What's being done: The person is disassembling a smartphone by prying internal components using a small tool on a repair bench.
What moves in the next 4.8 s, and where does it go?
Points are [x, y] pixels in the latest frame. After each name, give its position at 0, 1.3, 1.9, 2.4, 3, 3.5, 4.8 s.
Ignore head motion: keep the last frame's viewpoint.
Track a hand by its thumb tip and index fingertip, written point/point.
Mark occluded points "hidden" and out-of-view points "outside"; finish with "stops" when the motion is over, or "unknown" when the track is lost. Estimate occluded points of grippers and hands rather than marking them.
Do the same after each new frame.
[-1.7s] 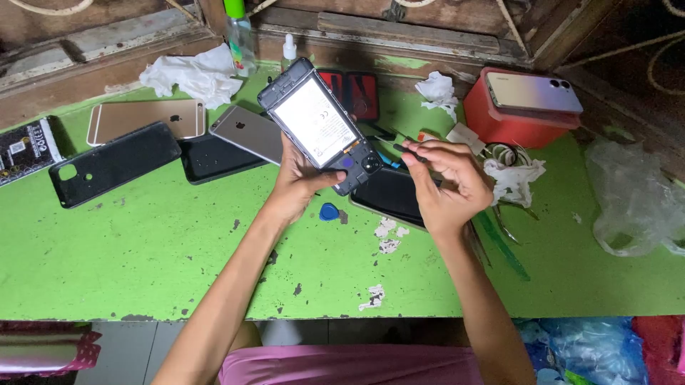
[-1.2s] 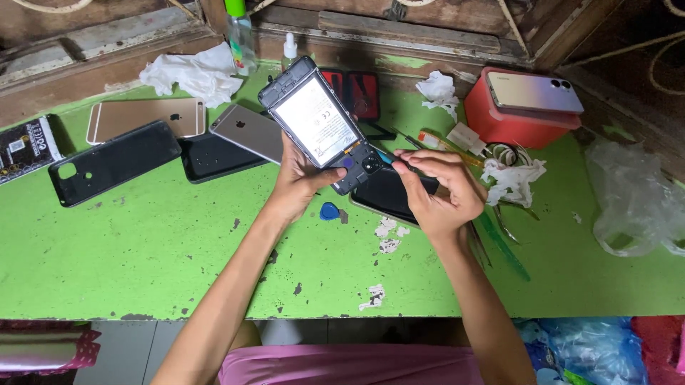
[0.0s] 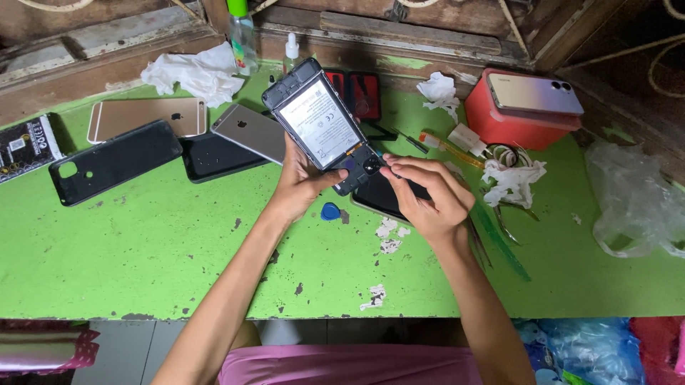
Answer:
opened black smartphone with exposed battery: [322, 126] [327, 136] [330, 145] [335, 165] [341, 165] [339, 159] [340, 158]
small black precision screwdriver: [400, 171] [394, 174] [390, 177] [374, 194] [376, 183] [381, 173] [383, 169]
left hand: [342, 178]/[305, 112] [334, 185]/[305, 113] [335, 187]/[307, 119] [331, 185]/[324, 131] [339, 186]/[328, 128] [341, 182]/[321, 126] [343, 185]/[322, 128]
right hand: [382, 163]/[389, 168] [392, 168]/[386, 172] [387, 173]/[379, 172] [378, 192]/[370, 192] [364, 189]/[368, 171] [376, 178]/[383, 154] [379, 167]/[388, 161]

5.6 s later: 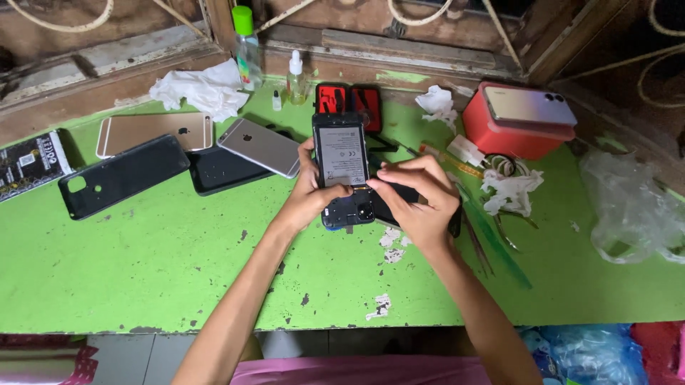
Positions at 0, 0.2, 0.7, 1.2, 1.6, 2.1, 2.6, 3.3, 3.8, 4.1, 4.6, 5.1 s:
opened black smartphone with exposed battery: [342, 169] [342, 167] [339, 164] [336, 163] [335, 163] [337, 164] [337, 164] [334, 161] stops
small black precision screwdriver: [381, 176] [382, 177] [383, 177] [383, 173] [384, 173] [386, 175] [387, 175] [419, 160] [387, 184] stops
left hand: [347, 193]/[324, 141] [345, 190]/[320, 140] [347, 188]/[315, 141] [347, 186]/[316, 140] [347, 186]/[314, 141] [347, 186]/[314, 141] [348, 186]/[315, 142] [347, 184]/[312, 143] [345, 181]/[308, 134] stops
right hand: [374, 177]/[383, 172] [383, 173]/[387, 156] [371, 173]/[385, 169] [381, 170]/[391, 165] [385, 165]/[392, 162] [374, 172]/[392, 163] [373, 172]/[388, 161] [428, 149]/[433, 133] [363, 187]/[365, 176] [366, 184]/[365, 178] stops

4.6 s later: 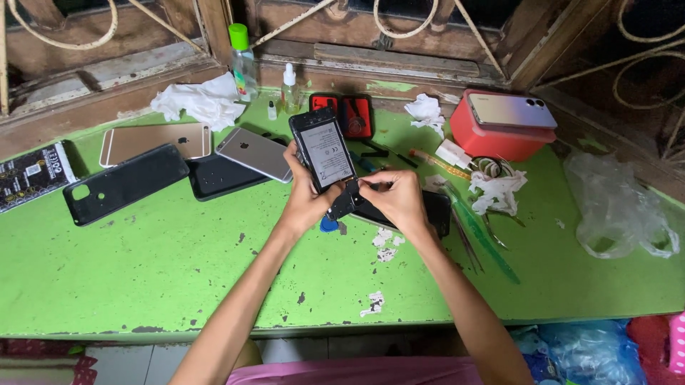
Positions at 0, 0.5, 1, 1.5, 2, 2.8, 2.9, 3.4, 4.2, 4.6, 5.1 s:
small black precision screwdriver: [380, 186] [379, 185] [374, 187] [376, 186] [383, 182] [383, 178] [386, 175] [392, 177] hidden hidden [402, 170]
left hand: [340, 184]/[305, 139] [340, 184]/[305, 139] [338, 184]/[303, 137] [340, 183]/[303, 137] [341, 188]/[311, 140] [342, 187]/[308, 141] [343, 187]/[308, 141] [341, 182]/[304, 141] [334, 185]/[304, 142] [332, 185]/[306, 145] [348, 190]/[316, 150]
right hand: [360, 187]/[361, 179] [359, 185]/[360, 177] [360, 188]/[360, 179] [359, 184]/[358, 177] [366, 188]/[363, 185] [370, 180]/[363, 176] [374, 176]/[368, 172] [370, 178]/[370, 171] [408, 235]/[406, 198] [374, 200]/[376, 165] [394, 174]/[392, 153]

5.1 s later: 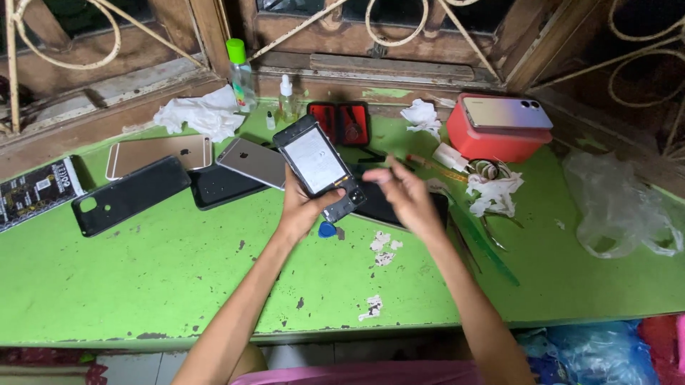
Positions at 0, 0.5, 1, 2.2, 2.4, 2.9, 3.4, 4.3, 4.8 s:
small black precision screwdriver: [394, 176] [395, 188] [405, 190] [374, 193] [373, 193] [371, 197] stops
right hand: [386, 181]/[385, 160] [377, 189]/[380, 175] [382, 183]/[390, 170] [368, 194]/[373, 189] [367, 194]/[372, 189] [366, 196]/[367, 196] [363, 199]/[367, 206] [363, 196]/[363, 188] [369, 194]/[364, 193]

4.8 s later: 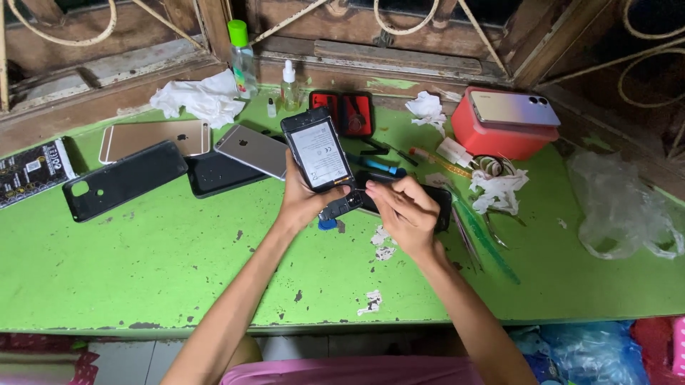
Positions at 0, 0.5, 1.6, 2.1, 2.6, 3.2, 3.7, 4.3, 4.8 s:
right hand: [374, 186]/[370, 184] [376, 188]/[384, 164] [375, 185]/[374, 181] [375, 183]/[386, 188] [376, 181]/[375, 179] [374, 185]/[385, 172] [362, 190]/[370, 187] [377, 185]/[373, 180] [360, 193]/[371, 186]

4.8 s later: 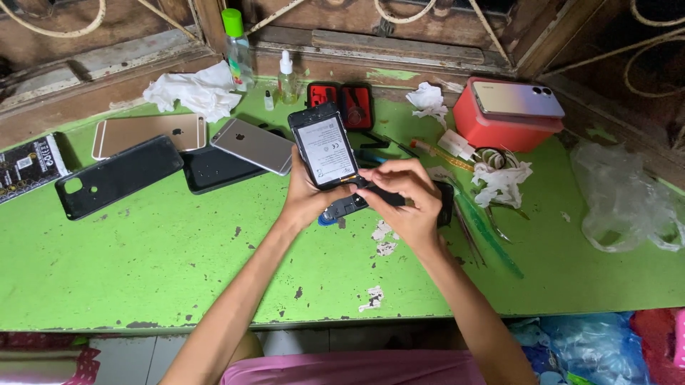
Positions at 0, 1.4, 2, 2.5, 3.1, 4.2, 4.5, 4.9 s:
opened black smartphone with exposed battery: [329, 158] [325, 159] [329, 159] [323, 154] [305, 144] [293, 146] [289, 143] [290, 140]
small black precision screwdriver: [374, 184] [374, 185] [376, 185] [377, 176] [373, 174] [372, 168] [369, 171] [367, 175]
left hand: [352, 192]/[317, 147] [349, 191]/[314, 147] [354, 191]/[316, 145] [352, 189]/[311, 145] [342, 174]/[289, 132] [338, 161]/[290, 142] [332, 164]/[283, 143] [331, 162]/[280, 140]
right hand: [361, 188]/[372, 181] [372, 179]/[370, 178] [374, 181]/[378, 180] [382, 174]/[377, 163] [373, 177]/[375, 174] [382, 175]/[380, 163] [382, 182]/[372, 177] [380, 189]/[373, 185]

